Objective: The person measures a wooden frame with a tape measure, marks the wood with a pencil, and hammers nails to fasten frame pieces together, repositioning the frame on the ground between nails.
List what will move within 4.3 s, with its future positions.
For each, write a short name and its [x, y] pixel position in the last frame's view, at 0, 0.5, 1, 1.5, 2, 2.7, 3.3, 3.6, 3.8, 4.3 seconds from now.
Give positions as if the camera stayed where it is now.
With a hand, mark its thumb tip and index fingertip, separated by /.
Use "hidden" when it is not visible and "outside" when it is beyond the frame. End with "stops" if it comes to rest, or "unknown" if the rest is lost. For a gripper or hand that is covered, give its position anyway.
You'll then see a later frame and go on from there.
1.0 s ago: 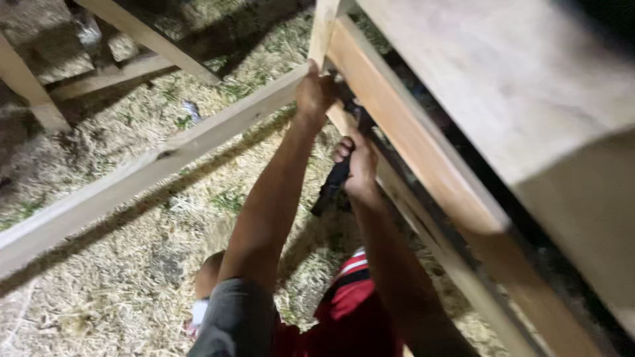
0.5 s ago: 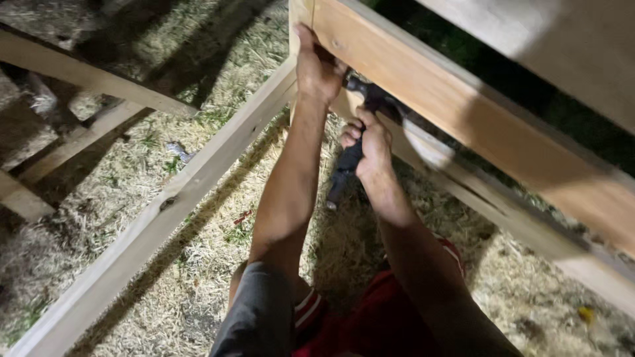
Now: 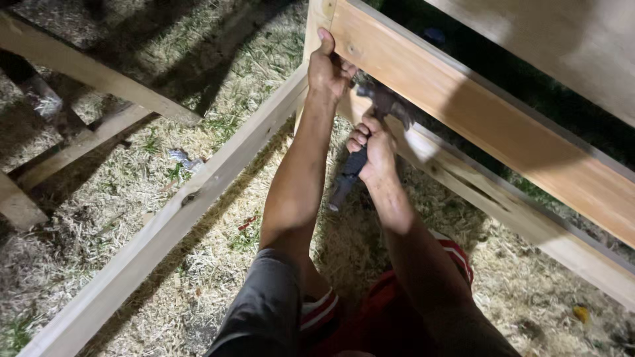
claw hammer with black handle: [360, 151] [368, 146] [363, 146] [368, 151] [373, 151] [379, 152] [381, 152] [381, 150] [380, 152] [372, 162]
left hand: [321, 19]/[347, 18] [319, 20]/[346, 21] [319, 19]/[343, 13] [321, 18]/[345, 13] [320, 24]/[348, 19] [337, 27]/[356, 36] [340, 29]/[354, 36] [355, 37]/[352, 45] [355, 39]/[351, 47] [345, 37]/[352, 41]
right hand: [367, 116]/[370, 120] [367, 115]/[370, 114] [370, 115]/[373, 118] [370, 116]/[373, 115] [377, 116]/[378, 118] [380, 117]/[382, 118] [382, 118]/[384, 120] [381, 118]/[383, 117] [382, 117]/[384, 117] [375, 126]/[380, 132]

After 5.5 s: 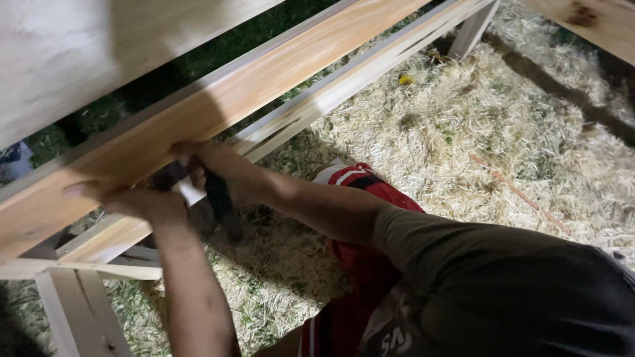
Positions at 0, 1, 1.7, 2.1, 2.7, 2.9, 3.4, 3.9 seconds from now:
claw hammer with black handle: [211, 184] [368, 151] [355, 146] [236, 159] [186, 204] [191, 214] [183, 210] [177, 214]
left hand: [80, 206]/[76, 162] [352, 107]/[364, 101] [324, 91]/[333, 89] [111, 165]/[124, 152] [51, 243]/[85, 220] [15, 248]/[54, 224] [14, 224]/[27, 207] [31, 213]/[49, 214]
right hand: [179, 151]/[180, 159] [365, 120]/[368, 123] [348, 119]/[352, 120] [223, 163]/[226, 154] [156, 213]/[159, 198] [162, 218]/[165, 213] [140, 201]/[156, 198] [137, 202]/[145, 200]

